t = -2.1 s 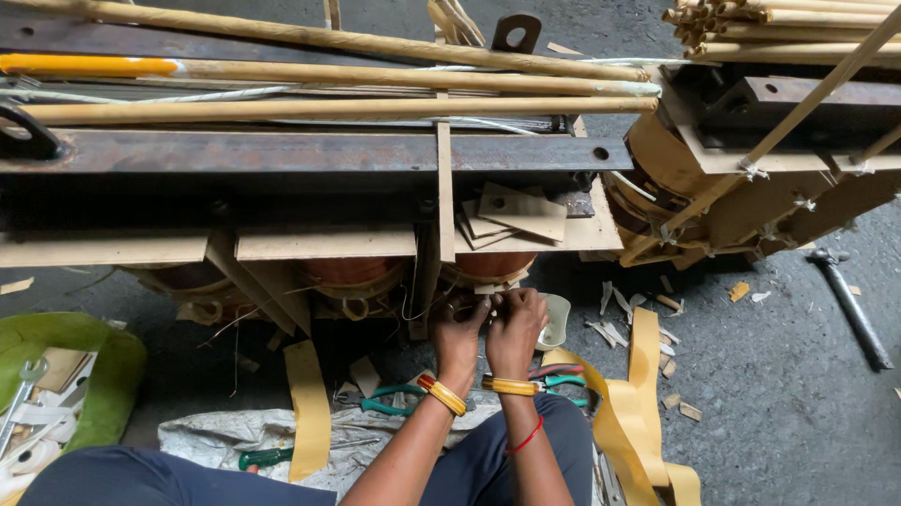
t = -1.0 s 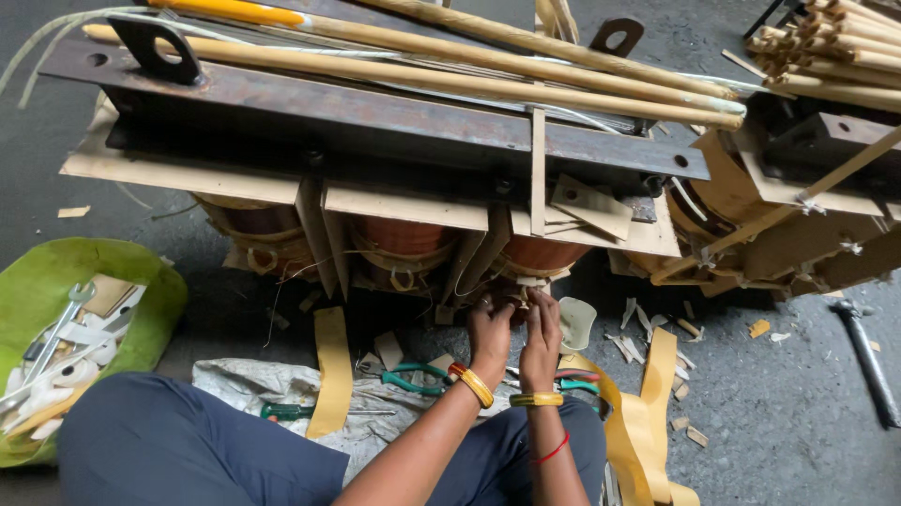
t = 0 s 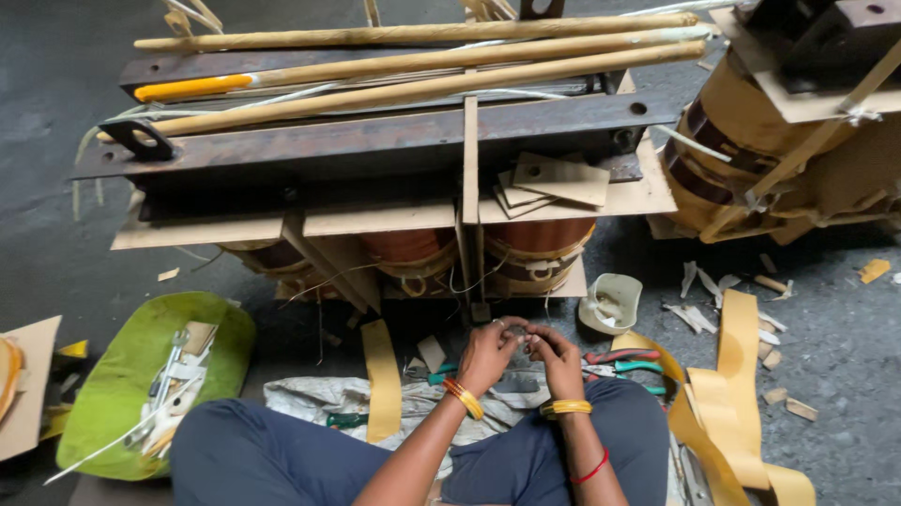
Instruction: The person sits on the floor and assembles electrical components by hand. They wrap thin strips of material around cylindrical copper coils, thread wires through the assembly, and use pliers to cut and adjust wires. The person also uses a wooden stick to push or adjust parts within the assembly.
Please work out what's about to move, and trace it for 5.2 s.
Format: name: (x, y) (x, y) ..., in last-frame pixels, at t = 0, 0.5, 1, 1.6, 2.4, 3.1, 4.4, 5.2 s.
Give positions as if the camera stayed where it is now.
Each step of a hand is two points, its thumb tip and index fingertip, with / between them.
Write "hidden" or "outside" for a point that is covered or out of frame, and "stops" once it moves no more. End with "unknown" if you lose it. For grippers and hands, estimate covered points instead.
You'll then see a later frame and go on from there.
short yellow paper strip: (381, 379) (381, 379) (381, 379) (381, 379) (381, 379) (381, 379) (381, 379) (380, 335)
left hand: (520, 339)/(521, 331) (401, 306)/(387, 308) (393, 308)/(380, 320) (338, 259)/(344, 260) (339, 274)/(342, 276) (468, 263)/(467, 259) (467, 290)/(462, 286) (389, 371)/(387, 354)
right hand: (534, 338)/(528, 329) (429, 350)/(430, 323) (432, 378)/(429, 362) (367, 270)/(377, 273) (360, 273)/(370, 273) (482, 274)/(492, 267) (492, 291)/(497, 286) (515, 368)/(513, 354)

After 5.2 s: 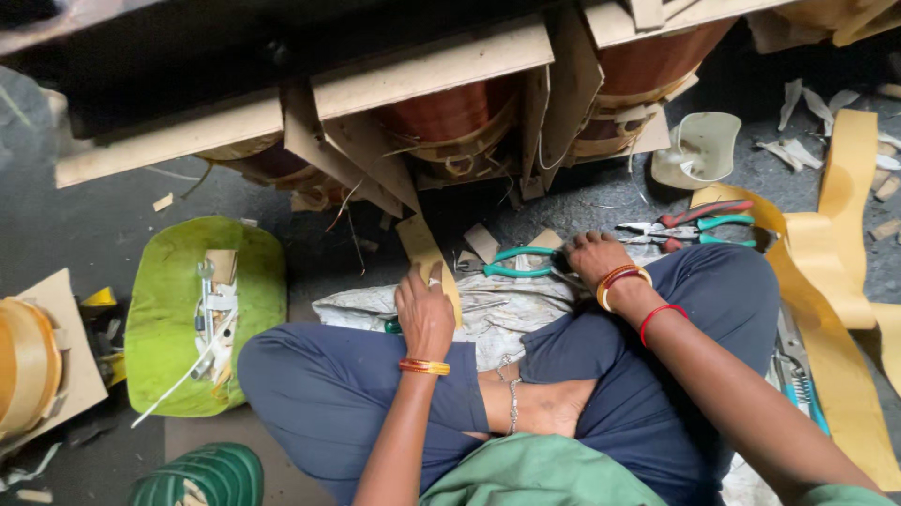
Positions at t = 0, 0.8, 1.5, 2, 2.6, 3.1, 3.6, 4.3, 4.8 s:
short yellow paper strip: (427, 259) (439, 306) (435, 291) stops
thin metal knife blade: hidden (448, 228) (463, 218) (476, 215) (474, 210) (476, 208) (455, 208) (425, 209) (416, 210)
left hand: (445, 295)/(438, 277) (438, 337)/(439, 300) (410, 232)/(392, 229) (414, 233)/(394, 233) (408, 234)/(392, 230) (403, 226)/(395, 220) (401, 221)/(400, 217) (403, 238)/(404, 236) (404, 239)/(406, 244)
right hand: (579, 266)/(574, 251) (486, 238)/(482, 224) (509, 235)/(496, 217) (510, 232)/(487, 211) (500, 221)/(483, 207) (502, 222)/(482, 203) (480, 214)/(462, 198) (452, 216)/(450, 200) (433, 207)/(431, 195)

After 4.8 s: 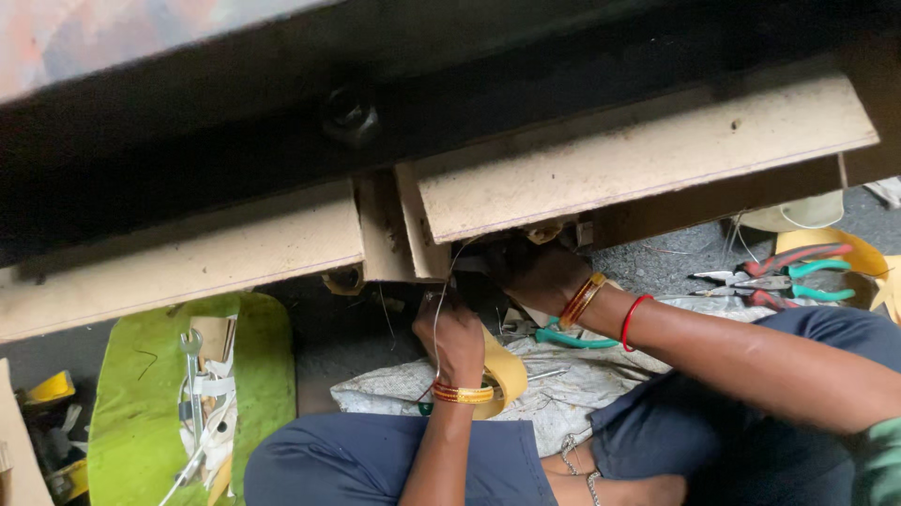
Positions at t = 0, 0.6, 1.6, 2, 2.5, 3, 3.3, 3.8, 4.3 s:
left hand: (458, 299)/(459, 303) (459, 308)/(457, 305) (466, 302)/(465, 308) (465, 301)/(467, 310) (464, 300)/(466, 300) (465, 283)/(466, 292) (465, 284)/(465, 296) (465, 284)/(464, 285) (463, 287)/(465, 283)
right hand: (496, 262)/(490, 245) (484, 291)/(471, 273) (512, 279)/(502, 262) (499, 288)/(492, 275) (499, 281)/(502, 267) (498, 275)/(488, 258) (505, 280)/(511, 275) (504, 263)/(486, 238) (487, 266)/(490, 262)

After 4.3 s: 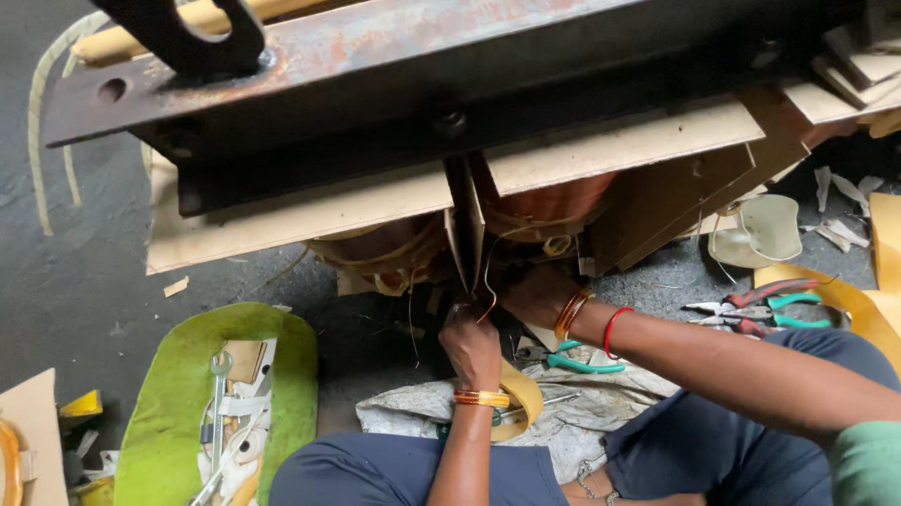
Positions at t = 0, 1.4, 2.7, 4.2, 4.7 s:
thin metal knife blade: hidden hidden (478, 298) (526, 290) (508, 278)
left hand: (477, 310)/(479, 307) (474, 313)/(474, 314) (463, 332)/(456, 337) (499, 296)/(470, 293) (479, 299)/(472, 305)
right hand: (497, 293)/(499, 290) (478, 300)/(509, 314) (511, 320)/(502, 305) (583, 318)/(561, 297) (567, 297)/(536, 267)

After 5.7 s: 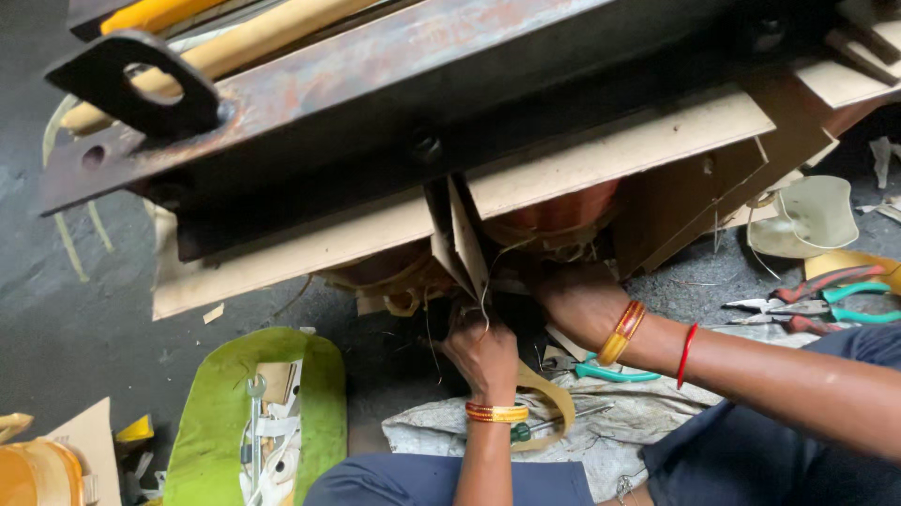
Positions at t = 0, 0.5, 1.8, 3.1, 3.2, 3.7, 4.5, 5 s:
thin metal knife blade: (510, 287) hidden hidden (538, 274) (542, 279) (538, 289) (524, 281) (525, 283)
left hand: (493, 325)/(492, 326) (503, 317)/(499, 315) (509, 317)/(505, 319) (509, 316)/(505, 315) (513, 318)/(508, 318) (510, 320)/(507, 317) (505, 312)/(502, 322) (510, 321)/(507, 326)
right hand: (543, 297)/(532, 279) (575, 299)/(569, 289) (547, 286)/(534, 268) (601, 293)/(607, 282) (594, 292)/(595, 281) (574, 303)/(561, 287) (576, 290)/(553, 267) (566, 304)/(561, 285)

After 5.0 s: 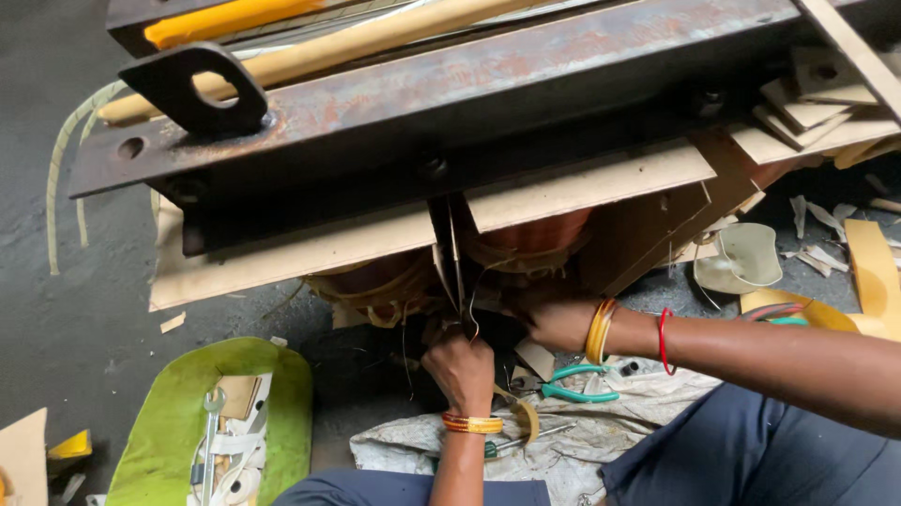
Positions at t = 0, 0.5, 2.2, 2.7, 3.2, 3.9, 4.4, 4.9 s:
thin metal knife blade: (489, 302) (486, 294) hidden (659, 308) (678, 300) (656, 295) (649, 292) (632, 295)
left hand: (473, 335)/(470, 340) (477, 333)/(475, 342) (534, 302)/(520, 292) (617, 316)/(613, 301) (549, 317)/(531, 315) (597, 306)/(582, 307) (595, 306)/(582, 319) (601, 312)/(591, 318)
right hand: (524, 323)/(520, 306) (524, 305)/(510, 289) (569, 394)/(573, 393) (716, 331)/(689, 312) (720, 322)/(705, 304) (698, 310)/(673, 295) (681, 310)/(664, 292) (669, 310)/(654, 289)

